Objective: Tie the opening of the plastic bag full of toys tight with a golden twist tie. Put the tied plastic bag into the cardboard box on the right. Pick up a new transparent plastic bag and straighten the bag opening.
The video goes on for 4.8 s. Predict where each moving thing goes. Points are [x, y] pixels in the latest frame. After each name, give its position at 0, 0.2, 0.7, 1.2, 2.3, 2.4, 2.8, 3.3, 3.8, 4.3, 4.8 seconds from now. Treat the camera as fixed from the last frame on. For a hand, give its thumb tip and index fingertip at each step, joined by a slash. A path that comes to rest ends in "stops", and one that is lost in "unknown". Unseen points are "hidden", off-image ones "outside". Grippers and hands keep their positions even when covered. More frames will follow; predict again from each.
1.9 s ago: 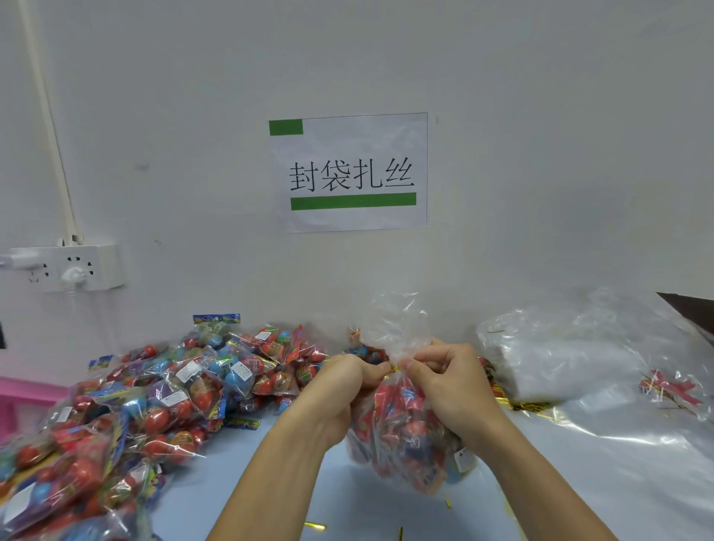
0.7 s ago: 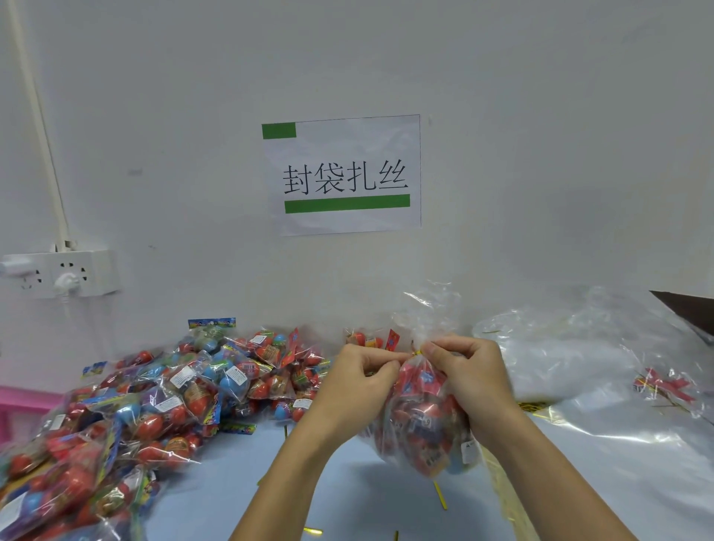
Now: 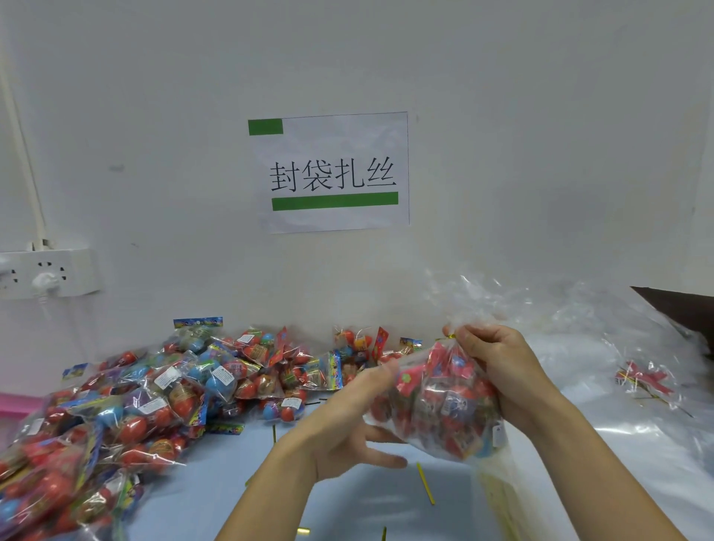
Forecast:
clear plastic bag full of toys: [441, 399] [435, 389] [406, 367] [516, 324] hidden hidden hidden hidden hidden hidden hidden
transparent plastic bag: [547, 491] [547, 491] [547, 491] [547, 491] [547, 491] [547, 491] [547, 491] [644, 504] [564, 457] [408, 417] [392, 410]
left hand: [405, 364]/[412, 365] [415, 392]/[406, 366] [403, 366]/[359, 311] [481, 443]/[460, 376] [594, 536]/[624, 503] outside/[635, 540] outside [503, 474]/[500, 453] [446, 361]/[429, 369] [381, 345]/[396, 343] [395, 364]/[388, 347]
right hand: [450, 333]/[440, 335] [450, 323]/[440, 327] [431, 379]/[419, 317] [532, 341]/[528, 319] [671, 296]/[640, 271] [609, 316]/[579, 300] [486, 439]/[506, 408] [505, 447]/[502, 430] [414, 374]/[416, 379] [420, 329]/[404, 303] [422, 337]/[419, 349]

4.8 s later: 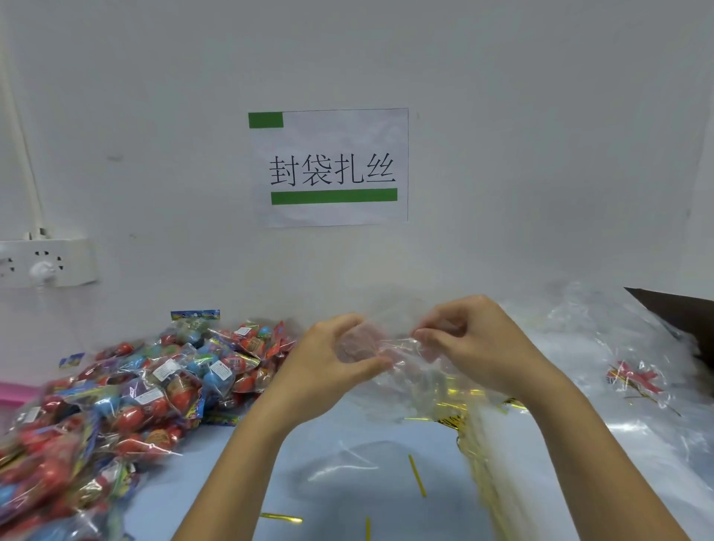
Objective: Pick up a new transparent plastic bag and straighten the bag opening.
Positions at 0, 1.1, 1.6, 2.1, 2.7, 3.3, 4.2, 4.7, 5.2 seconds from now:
transparent plastic bag: [385, 396] [433, 376] [441, 420] [386, 379] [383, 405] [384, 377] [384, 382] [383, 390] [370, 389]
left hand: [391, 359]/[384, 342] [355, 313]/[347, 310] [408, 360]/[412, 350] [321, 356]/[324, 348] [369, 385]/[353, 366] [375, 357]/[364, 344] [329, 368]/[339, 342] [370, 356]/[354, 335] [318, 346]/[320, 350]
right hand: [418, 333]/[414, 344] [427, 322]/[438, 341] [380, 335]/[401, 346] [453, 342]/[447, 337] [386, 359]/[401, 349] [376, 371]/[397, 334] [407, 364]/[412, 337] [405, 351]/[409, 327] [394, 366]/[398, 356]

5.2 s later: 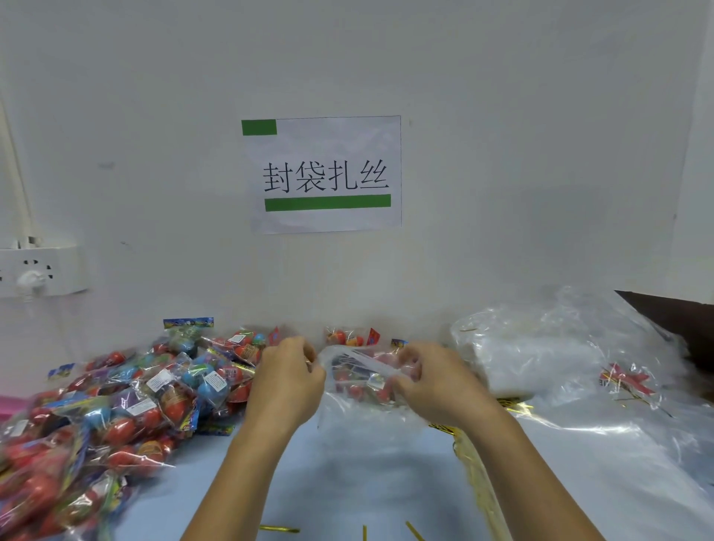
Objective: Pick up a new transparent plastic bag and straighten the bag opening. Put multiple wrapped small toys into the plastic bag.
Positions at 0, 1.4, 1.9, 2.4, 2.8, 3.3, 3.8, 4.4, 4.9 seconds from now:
transparent plastic bag: [366, 396] [384, 418] [386, 406] [372, 421] [370, 432] [379, 460] [381, 447] [379, 441] [382, 435]
packet of red and blue toy balls: hidden hidden hidden hidden hidden [428, 368] [424, 366] [423, 336] [362, 323]
left hand: [313, 353]/[315, 357] [307, 400]/[304, 391] [330, 425]/[329, 427] [289, 405]/[290, 377] [352, 383]/[366, 374] [357, 405]/[389, 396] [341, 392]/[352, 381] [334, 406]/[350, 391] [344, 402]/[330, 357]
right hand: [390, 372]/[393, 362] [421, 366]/[397, 360] [405, 349]/[399, 343] [411, 376]/[399, 361] [425, 402]/[373, 371] [461, 349]/[442, 327] [446, 383]/[411, 358] [424, 325]/[418, 325] [373, 314]/[366, 315]

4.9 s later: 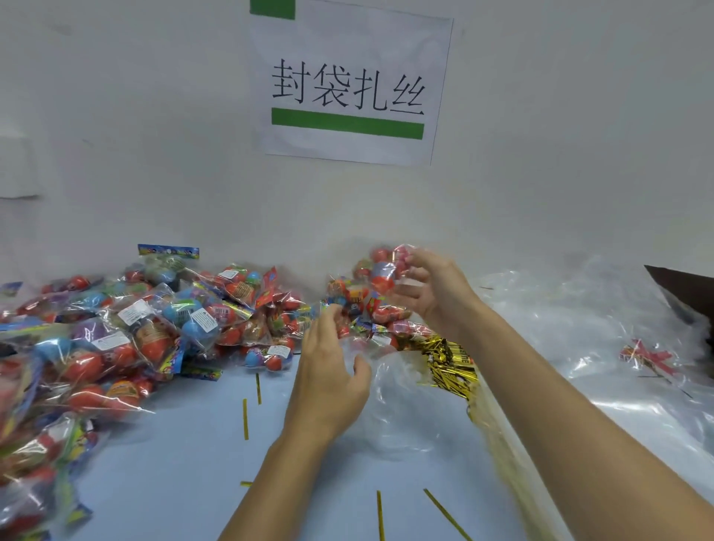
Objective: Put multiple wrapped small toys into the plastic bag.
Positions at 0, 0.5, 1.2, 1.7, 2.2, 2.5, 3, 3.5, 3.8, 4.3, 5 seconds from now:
packet of red and blue toy balls: [385, 269] [323, 295] [315, 300] [325, 293] [356, 266] [377, 270] [371, 254] [391, 282] [402, 291] [391, 291] [414, 304]
packet of red and blue toy balls: [389, 313] [391, 316] [393, 318] [433, 266] [429, 280] [411, 264] [401, 251] [407, 253] [404, 268] [387, 266] [413, 275]
left hand: [357, 354]/[343, 304] [338, 295]/[325, 287] [325, 306]/[312, 294] [336, 298]/[323, 307] [368, 274]/[360, 289] [392, 262]/[387, 291] [415, 260]/[380, 265] [434, 285]/[437, 264] [380, 249]/[363, 247] [390, 262]/[393, 263] [409, 278]/[408, 268]
right hand: [398, 260]/[390, 260] [385, 263]/[368, 274] [410, 313]/[406, 307] [440, 240]/[444, 245] [449, 243]/[447, 248] [416, 246]/[415, 256] [369, 249]/[398, 228] [414, 239]/[421, 236] [427, 241]/[426, 245] [415, 243]/[410, 242] [412, 277]/[399, 273]

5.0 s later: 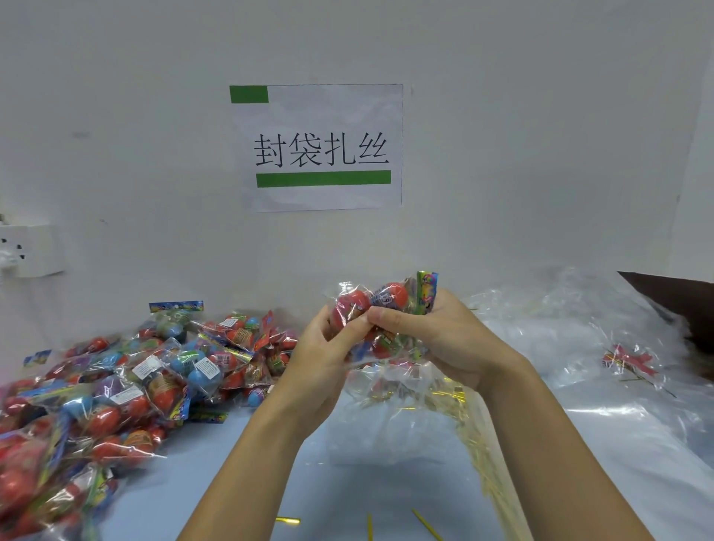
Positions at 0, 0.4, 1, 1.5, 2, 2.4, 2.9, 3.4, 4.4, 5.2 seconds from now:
transparent plastic bag: [388, 416] [388, 416] [361, 414] [358, 404] [346, 402] [347, 388] [341, 386] [339, 339] [318, 314] [313, 344]
packet of red and blue toy balls: [382, 337] [437, 321] [431, 333] [424, 329] [397, 374] [385, 366] [366, 364] [361, 355] [375, 326] [364, 353]
packet of red and blue toy balls: [379, 311] [441, 301] [434, 311] [428, 303] [386, 352] [380, 345] [362, 343] [361, 335] [382, 311] [369, 333]
left hand: [372, 315]/[377, 305] [397, 400]/[377, 345] [311, 362]/[324, 336] [337, 357]/[338, 358] [343, 341]/[337, 346] [353, 329]/[332, 350] [335, 319]/[327, 346] [343, 311]/[349, 320] [357, 342]/[349, 311] [349, 315]/[349, 307]
right hand: [373, 315]/[366, 311] [429, 302]/[424, 300] [416, 311]/[427, 306] [416, 308]/[421, 296] [380, 364]/[377, 334] [367, 359]/[387, 330] [340, 371]/[363, 333] [341, 354]/[351, 338] [365, 305]/[373, 311] [343, 334]/[345, 329]

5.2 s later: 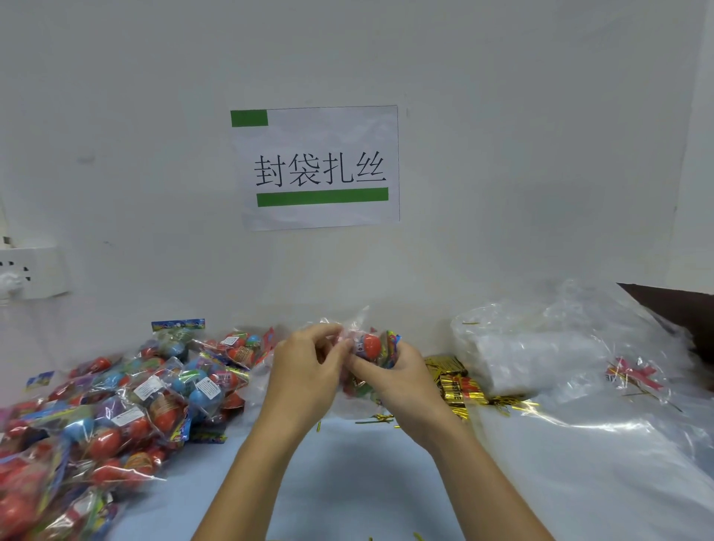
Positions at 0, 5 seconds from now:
transparent plastic bag: [312, 363] [393, 404]
packet of red and blue toy balls: [363, 371] [368, 426]
packet of red and blue toy balls: [368, 350] [364, 419]
left hand: [347, 334]/[347, 325] [373, 335]/[376, 350]
right hand: [342, 352]/[344, 347] [385, 383]/[388, 388]

